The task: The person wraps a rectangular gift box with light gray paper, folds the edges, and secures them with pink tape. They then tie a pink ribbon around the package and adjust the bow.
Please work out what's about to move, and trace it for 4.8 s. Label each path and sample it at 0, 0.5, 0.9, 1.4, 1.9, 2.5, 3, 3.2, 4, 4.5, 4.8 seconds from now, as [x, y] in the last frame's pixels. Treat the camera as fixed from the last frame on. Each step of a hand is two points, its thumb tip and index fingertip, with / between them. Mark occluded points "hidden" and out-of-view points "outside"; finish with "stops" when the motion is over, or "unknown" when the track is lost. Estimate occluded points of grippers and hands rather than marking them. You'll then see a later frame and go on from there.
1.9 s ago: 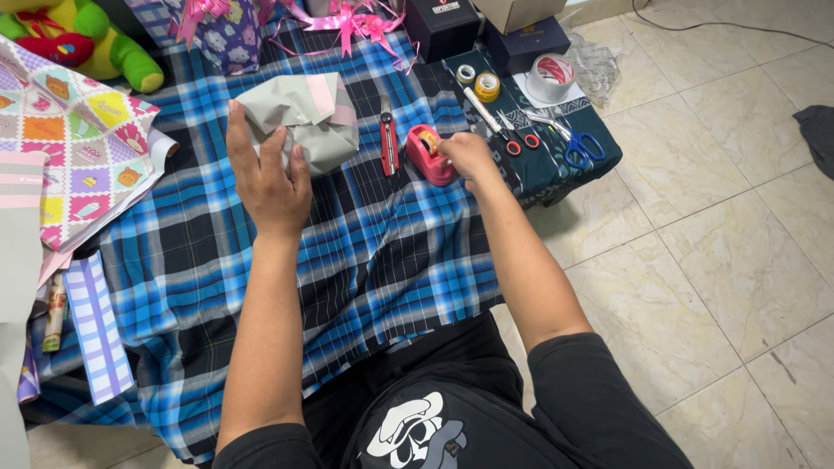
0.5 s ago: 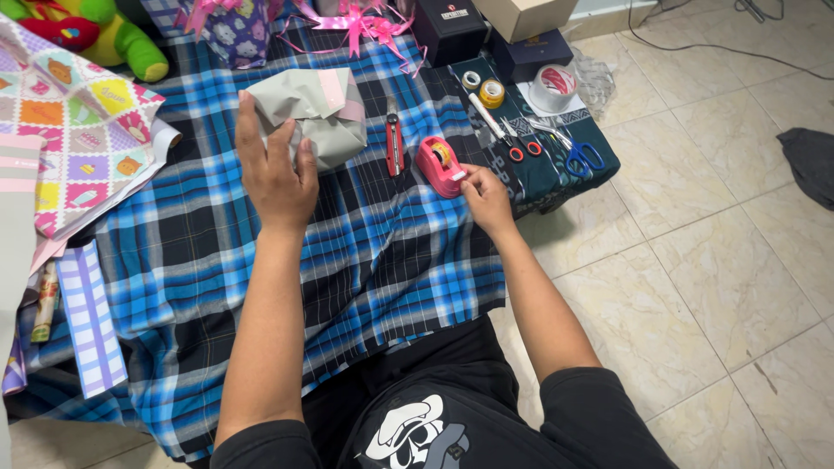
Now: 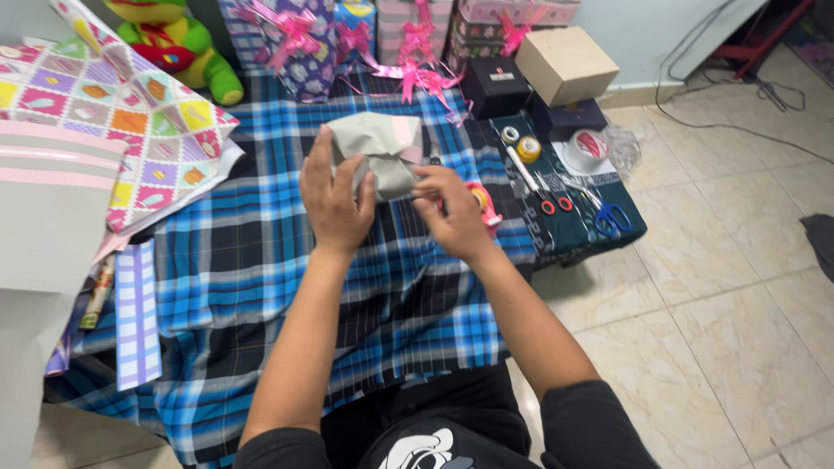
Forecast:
gift box wrapped in light gray paper with pink stripes: [375, 154] [370, 147] [363, 147] [364, 144] [363, 143] [362, 146] [357, 140] stops
left hand: [370, 174]/[358, 157] [371, 167]/[346, 131] [385, 158]/[373, 128] [386, 158]/[374, 131] [376, 150]/[373, 132] [376, 145]/[371, 133] [380, 153]/[375, 142] [378, 141]/[371, 116] [384, 136]/[379, 136] [375, 131]/[375, 132] [372, 132]/[371, 133]
right hand: [421, 200]/[424, 187] [395, 180]/[397, 144] [418, 147]/[429, 123] [397, 134]/[398, 123] [406, 135]/[397, 114] [397, 149]/[396, 138] [399, 157]/[393, 136] [397, 155]/[392, 134] [397, 151]/[391, 130] [392, 139]/[396, 114] [389, 139]/[391, 137]

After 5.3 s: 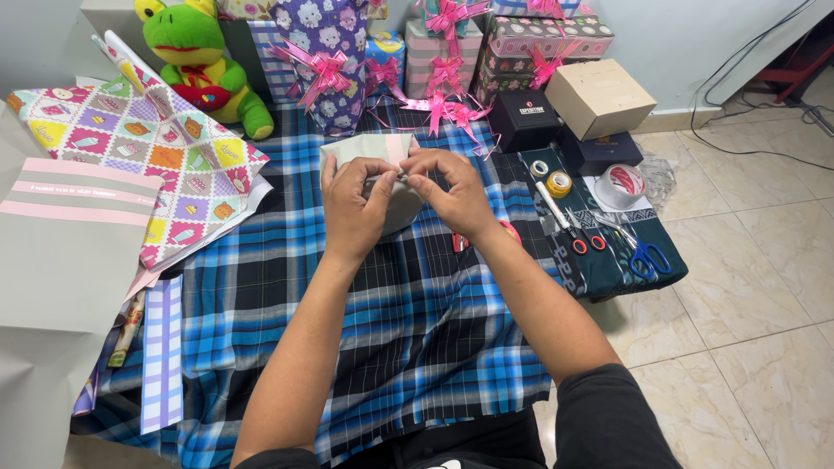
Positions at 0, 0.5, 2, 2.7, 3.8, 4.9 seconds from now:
gift box wrapped in light gray paper with pink stripes: [371, 177] [371, 179] [381, 176] [382, 177] [380, 179] [389, 188]
left hand: [392, 173]/[391, 173] [398, 204]/[389, 179] [418, 204]/[398, 193] [413, 206]/[401, 190] [413, 210]/[399, 194] [358, 196]/[356, 174]
right hand: [412, 184]/[412, 173] [422, 173]/[420, 175] [421, 182]/[430, 180] [424, 179]/[437, 183] [414, 198]/[421, 154] [422, 203]/[429, 161]

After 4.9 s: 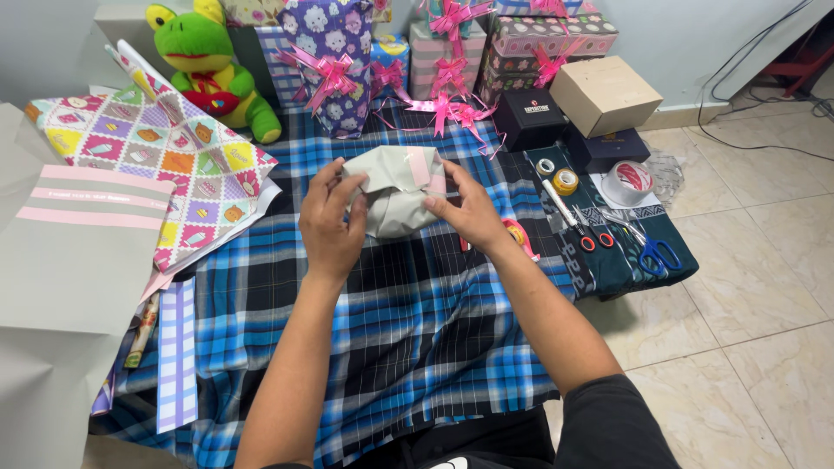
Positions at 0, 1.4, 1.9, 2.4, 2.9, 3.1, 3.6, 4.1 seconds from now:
gift box wrapped in light gray paper with pink stripes: [394, 189] [399, 195] [389, 188] [397, 209] [396, 215] [390, 237] [391, 247] [386, 229]
left hand: [363, 197]/[362, 175] [379, 195]/[359, 161] [380, 241]/[356, 221] [410, 265]/[356, 209] [409, 267]/[357, 223] [401, 267]/[342, 219] [400, 281]/[333, 221] [393, 259]/[327, 209]
right hand: [426, 203]/[433, 162] [405, 227]/[423, 195] [410, 212]/[431, 151] [429, 230]/[429, 190] [423, 248]/[437, 202] [425, 244]/[431, 202] [411, 271]/[428, 208] [441, 251]/[436, 205]

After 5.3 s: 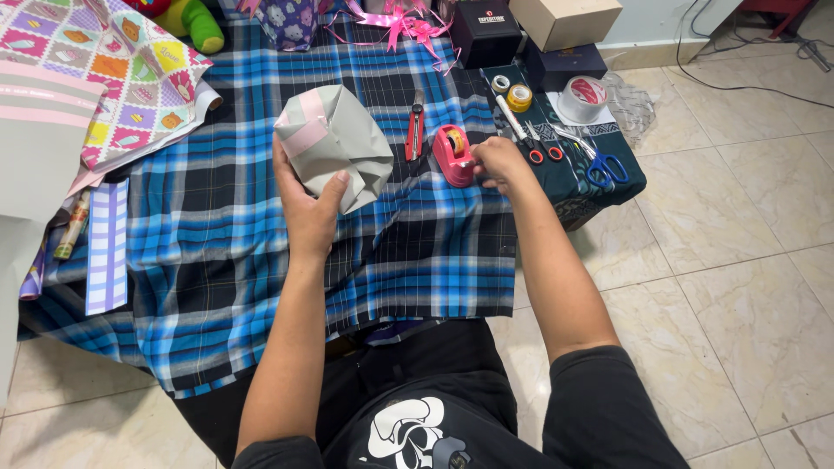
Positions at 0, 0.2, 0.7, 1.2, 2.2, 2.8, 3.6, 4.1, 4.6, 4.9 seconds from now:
gift box wrapped in light gray paper with pink stripes: [334, 146] [333, 149] [334, 150] [332, 152] [333, 149] [312, 142] [301, 138] [301, 136] [313, 135] [313, 133]
left hand: [347, 175]/[279, 131] [347, 179]/[281, 134] [347, 180]/[286, 136] [344, 184]/[283, 138] [344, 178]/[264, 150] [334, 176]/[269, 157] [325, 175]/[319, 165] [324, 177]/[326, 165] [337, 172]/[333, 174] [338, 172]/[332, 170]
right hand: [470, 147]/[471, 154] [479, 155]/[477, 157] [462, 167]/[471, 177] [467, 164]/[477, 175] [402, 195]/[401, 193] [356, 183]/[356, 185] [338, 188]/[343, 186] [339, 186]/[342, 183] [347, 183]/[350, 181] [351, 178]/[354, 178]

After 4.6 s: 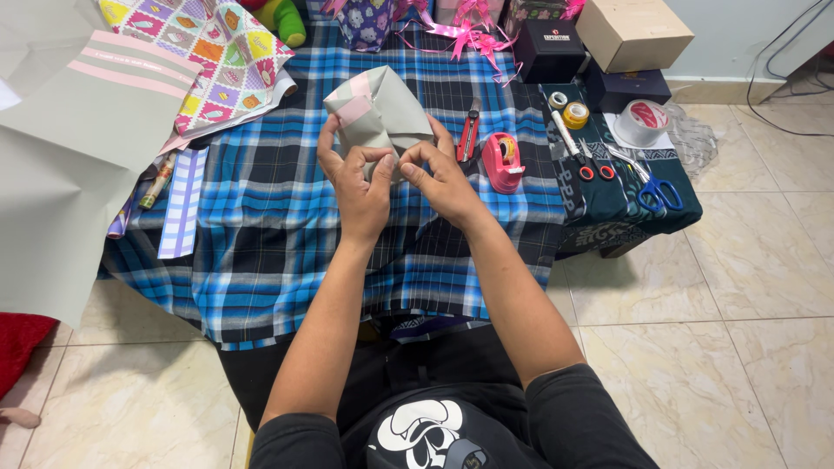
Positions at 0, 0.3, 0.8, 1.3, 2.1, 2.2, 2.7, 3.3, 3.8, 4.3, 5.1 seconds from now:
gift box wrapped in light gray paper with pink stripes: [378, 121] [378, 120] [378, 121] [379, 121] [384, 123] [385, 122] [382, 123] [385, 129] [375, 126] [355, 125] [345, 149]
left hand: [395, 156]/[390, 158] [395, 157]/[390, 155] [389, 162]/[387, 150] [389, 161]/[387, 149] [392, 154]/[363, 130] [391, 154]/[363, 130] [384, 153]/[353, 130] [400, 158]/[334, 117] [384, 151]/[317, 117] [361, 146]/[287, 119] [313, 168]/[276, 156]
right hand: [401, 168]/[403, 168] [405, 165]/[407, 166] [405, 163]/[409, 167] [400, 159]/[410, 165] [398, 161]/[408, 170] [398, 162]/[409, 170] [414, 164]/[423, 172] [402, 168]/[425, 141] [399, 176]/[422, 140] [383, 183]/[414, 136] [399, 153]/[408, 141]

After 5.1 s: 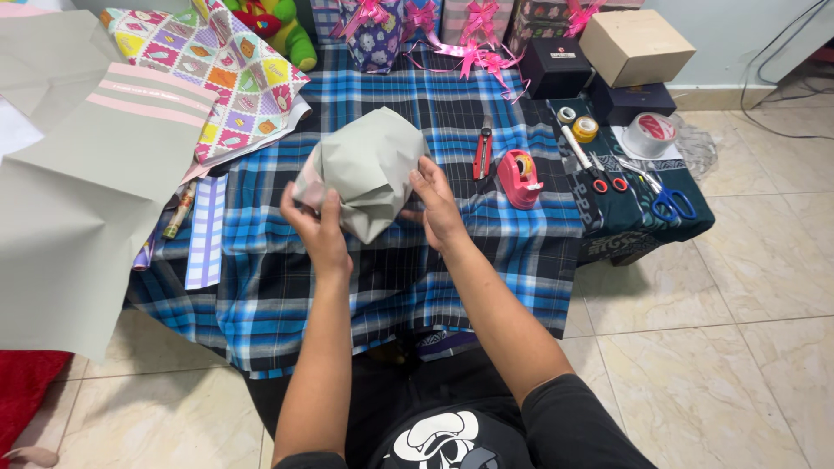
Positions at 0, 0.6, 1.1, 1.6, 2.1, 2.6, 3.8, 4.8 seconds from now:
gift box wrapped in light gray paper with pink stripes: [361, 172] [408, 149] [408, 149] [408, 149] [408, 149] [408, 149] [408, 149] [405, 140]
left hand: [332, 193]/[293, 182] [408, 193]/[401, 200] [519, 201]/[517, 152] [520, 200]/[515, 152] [523, 200]/[512, 152] [519, 201]/[510, 149] [431, 227]/[429, 227] [432, 174]/[425, 140]
right hand: [416, 174]/[421, 161] [528, 142]/[531, 147] [520, 172]/[520, 180] [529, 182]/[523, 184] [529, 190]/[529, 201] [533, 196]/[538, 200] [461, 236]/[455, 217] [451, 170]/[452, 166]

